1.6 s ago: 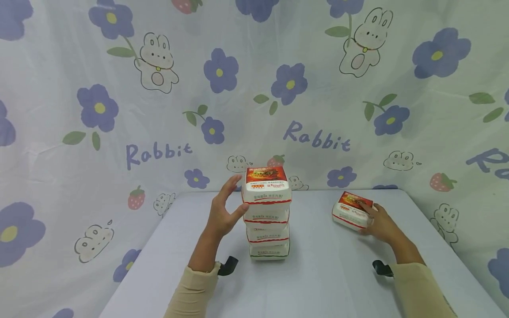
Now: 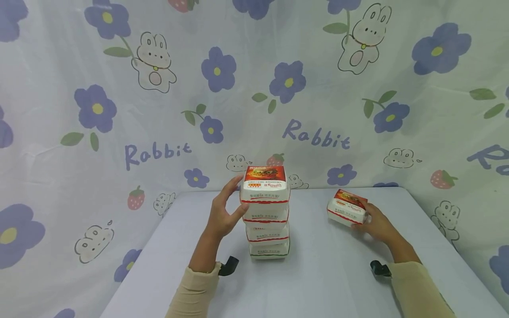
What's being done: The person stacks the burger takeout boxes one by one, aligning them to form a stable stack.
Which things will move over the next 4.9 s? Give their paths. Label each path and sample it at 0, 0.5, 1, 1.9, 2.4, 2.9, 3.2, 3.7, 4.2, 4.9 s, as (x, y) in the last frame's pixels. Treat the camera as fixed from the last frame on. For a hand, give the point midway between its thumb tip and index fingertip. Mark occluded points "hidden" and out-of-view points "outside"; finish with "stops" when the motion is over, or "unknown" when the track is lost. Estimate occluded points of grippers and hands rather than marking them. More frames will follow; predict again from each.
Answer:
red and white burger box: (348, 208) (341, 203) (338, 200) (332, 183) (323, 169) (312, 157) (302, 152) (283, 152) (270, 157) (266, 159)
left hand: (235, 192) (234, 189) (234, 187) (238, 182) (240, 180) (242, 176) (242, 175) (240, 167) (240, 163) (236, 163)
right hand: (349, 215) (342, 207) (341, 202) (335, 185) (325, 171) (315, 158) (304, 154) (285, 152) (273, 155) (273, 159)

